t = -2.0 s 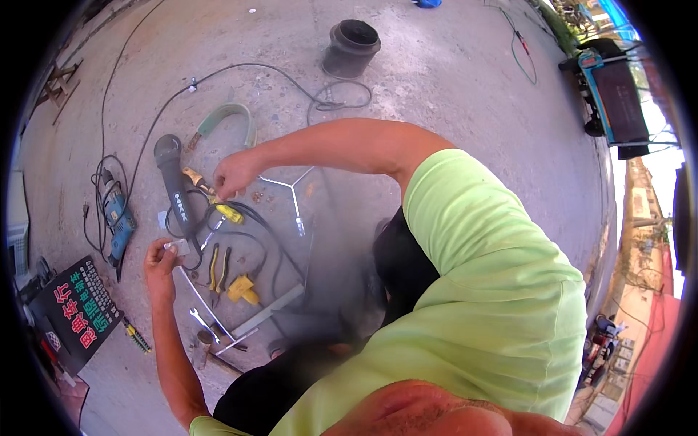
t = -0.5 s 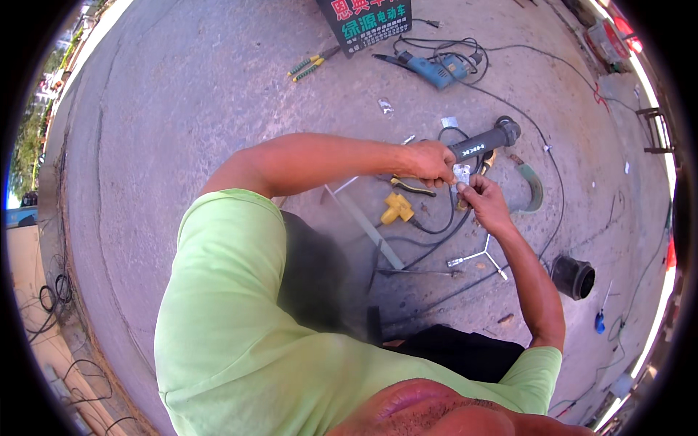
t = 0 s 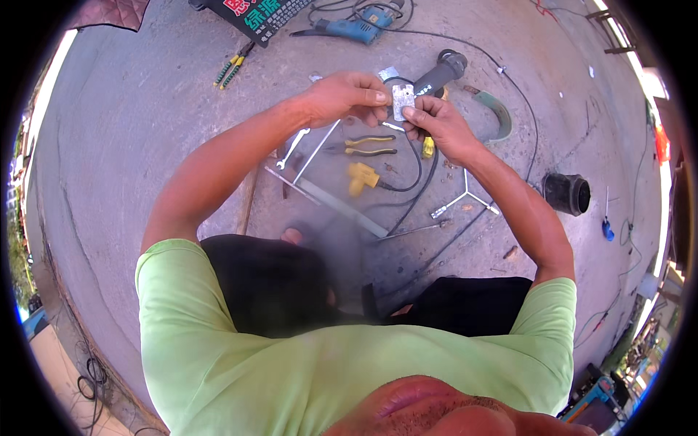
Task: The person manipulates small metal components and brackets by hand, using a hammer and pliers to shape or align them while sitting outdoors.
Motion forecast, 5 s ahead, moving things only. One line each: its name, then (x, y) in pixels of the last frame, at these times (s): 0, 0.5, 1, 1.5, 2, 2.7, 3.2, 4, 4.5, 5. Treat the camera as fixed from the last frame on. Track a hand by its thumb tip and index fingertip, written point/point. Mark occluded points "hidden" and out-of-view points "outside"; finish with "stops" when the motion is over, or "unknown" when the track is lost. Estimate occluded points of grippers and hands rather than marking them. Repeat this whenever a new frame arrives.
small shiny metal plate: (402, 101) (393, 111) (405, 102) (448, 145) (453, 153) (388, 84) (412, 99) (391, 111) (390, 115) (396, 119)
dark two-armed metal bracket: (311, 33) (311, 33) (311, 33) (314, 32) (322, 59) (332, 106) (379, 120) (355, 148) (354, 154) (354, 158)
left hand: (386, 98)/(386, 105) (379, 104)/(380, 106) (358, 106)/(354, 109) (313, 43)/(303, 31) (312, 77)/(305, 77) (303, 132)/(293, 133) (340, 135)/(330, 134) (380, 129)/(375, 132) (377, 129)/(375, 134) (376, 134)/(370, 138)
right hand: (405, 111)/(407, 120) (398, 121)/(398, 126) (418, 103)/(415, 108) (457, 148)/(454, 146) (466, 159)/(459, 152) (401, 87)/(396, 92) (423, 105)/(412, 106) (398, 119)/(402, 130) (408, 126)/(399, 135) (409, 130)/(403, 138)

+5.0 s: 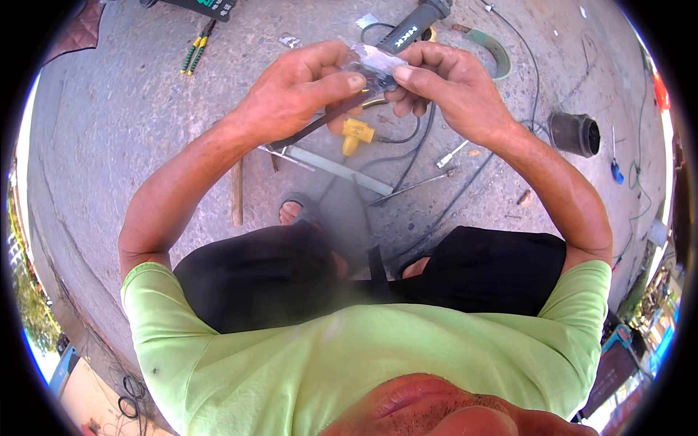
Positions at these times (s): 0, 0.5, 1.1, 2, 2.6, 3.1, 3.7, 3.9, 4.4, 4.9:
small shiny metal plate: (381, 59) (383, 67) (384, 68) (378, 75) (360, 68) (332, 76) (339, 75) (344, 74) (351, 55) (353, 57)
dark two-armed metal bracket: (335, 110) (340, 115) (342, 111) (340, 110) (325, 107) (317, 106) (316, 104) (314, 107) (330, 88) (336, 89)
small rusty metal pin: hidden hidden hidden hidden hidden hidden (452, 108) (424, 86) (367, 71) (358, 64)
left hand: (360, 80)/(354, 87) (364, 89)/(353, 91) (363, 89)/(356, 84) (360, 94)/(354, 93) (345, 83)/(339, 91) (320, 88)/(317, 95) (326, 87)/(325, 94) (332, 85)/(330, 92) (324, 52)/(344, 81) (327, 47)/(361, 85)
right hand: (399, 69)/(393, 80) (392, 90)/(392, 85) (391, 90)/(391, 83) (387, 98)/(381, 91) (396, 62)/(390, 82) (457, 106)/(461, 105) (449, 109)/(457, 107) (426, 90)/(429, 87) (378, 70)/(369, 73) (370, 63)/(355, 76)

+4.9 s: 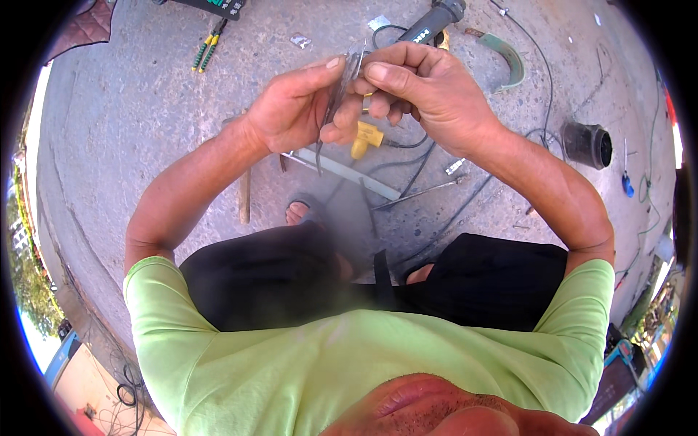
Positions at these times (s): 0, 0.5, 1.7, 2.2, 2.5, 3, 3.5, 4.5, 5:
small shiny metal plate: (359, 61) (353, 46) (375, 34) (383, 38) (392, 41) (383, 46) (378, 59) (377, 70) (395, 59)
dark two-armed metal bracket: (337, 96) (334, 101) (331, 82) (324, 63) (336, 52) (345, 58) (337, 43) (341, 41) (344, 48)
small rusty metal pin: (363, 69) (350, 66) (386, 49) (394, 52) (392, 58) (390, 67) (380, 75) (385, 83) hidden
left hand: (332, 51)/(367, 90) (338, 57)/(360, 98) (330, 33)/(344, 61) (350, 54)/(342, 45) (357, 66)/(351, 51) (360, 78)/(352, 61) (362, 71)/(345, 29) (369, 77)/(348, 41) (349, 67)/(338, 42)
right hand: (375, 68)/(361, 81) (369, 75)/(364, 62) (402, 50)/(382, 54) (410, 55)/(392, 57) (414, 54)/(399, 55) (402, 65)/(397, 54) (395, 73)/(394, 51) (402, 79)/(395, 92) (411, 67)/(405, 82)

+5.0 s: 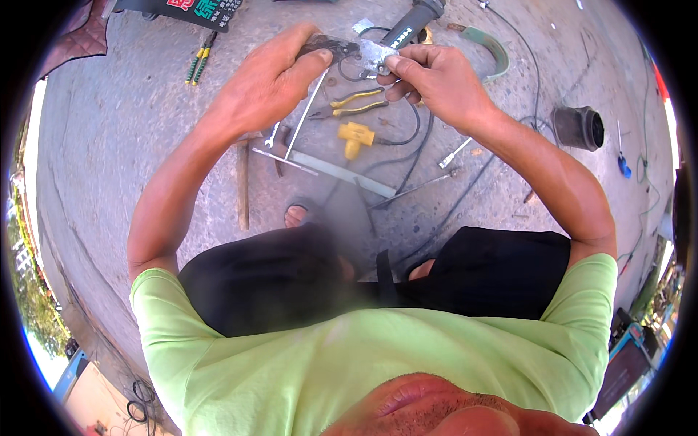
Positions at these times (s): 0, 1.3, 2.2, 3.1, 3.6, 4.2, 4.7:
small shiny metal plate: (376, 56) (364, 43) (366, 48) (369, 48) (370, 37) (376, 46) (412, 60)
dark two-armed metal bracket: (326, 48) (344, 60) (342, 61) (345, 58) (346, 50) (349, 55) (336, 89)
left hand: (332, 66)/(321, 43) (347, 66)/(326, 45) (345, 71)/(330, 52) (346, 70)/(322, 61) (345, 58)/(318, 53) (350, 77)/(323, 53) (344, 74)/(359, 99)
right hand: (392, 61)/(388, 77) (385, 54)/(375, 64) (378, 64)/(376, 73) (382, 50)/(379, 66) (387, 41)/(380, 56) (387, 51)/(380, 63) (428, 60)/(426, 67)

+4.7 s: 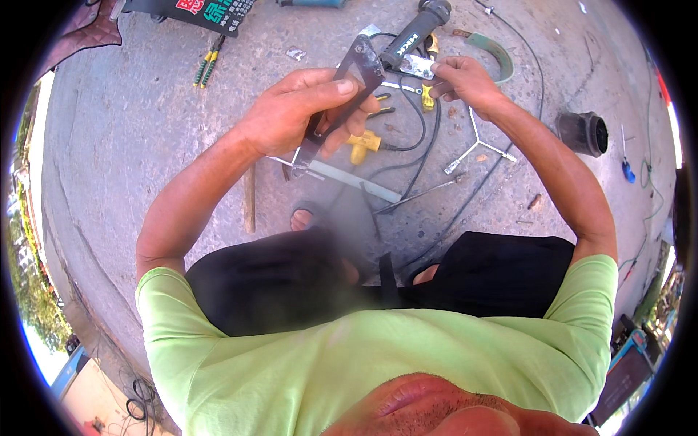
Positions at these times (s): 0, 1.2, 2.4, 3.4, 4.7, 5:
small shiny metal plate: (418, 66) (496, 113) stops
dark two-armed metal bracket: (342, 96) (295, 117) (296, 150) (329, 139) (300, 120) (299, 119)
yellow-handled pliers: (377, 106) (377, 106) (377, 106) (377, 106) (377, 106) (343, 113)
left hand: (350, 82)/(366, 106) (310, 110)/(310, 113) (304, 152)/(304, 150) (337, 145)/(335, 142) (309, 123)/(304, 117) (308, 124)/(305, 122)
right hand: (433, 66)/(431, 74) (513, 118)/(519, 121) (373, 152)/(369, 127) (397, 132)/(397, 123) (346, 85)/(351, 78) (344, 112)/(346, 103)

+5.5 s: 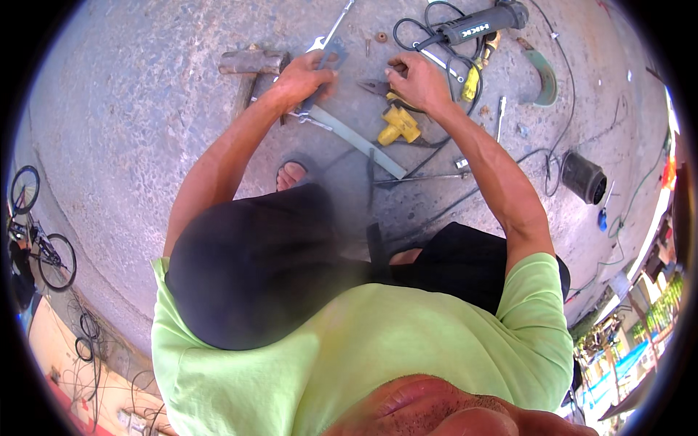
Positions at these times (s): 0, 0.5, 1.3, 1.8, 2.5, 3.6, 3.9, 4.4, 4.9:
dark two-armed metal bracket: (326, 63) (324, 64) (373, 37) (375, 37) (372, 38) (353, 51) stops
claw hammer with gray-green handle: (347, 134) (347, 134) (347, 134) (347, 134) (347, 134) (347, 134) (342, 140) (302, 165) (232, 61)
chrome T-handle socket wrench: (335, 27) (335, 27) (335, 27) (335, 27) (335, 27) (335, 27) (335, 27) (366, 46) outside
small rusty metal pin: (368, 47) (366, 47) (401, 28) (390, 35) (384, 37) stops
left hand: (335, 74)/(335, 61) (336, 74)/(334, 61) (369, 52)/(368, 25) (372, 50)/(368, 23) (364, 55)/(360, 32) (310, 126)/(304, 107) (347, 141)/(341, 127) (306, 144)/(307, 126) (249, 60)/(228, 32)
right hand: (391, 74)/(396, 66) (365, 52)/(373, 49) (398, 34)/(402, 29) (391, 33)/(393, 30) (384, 38)/(387, 32) stops

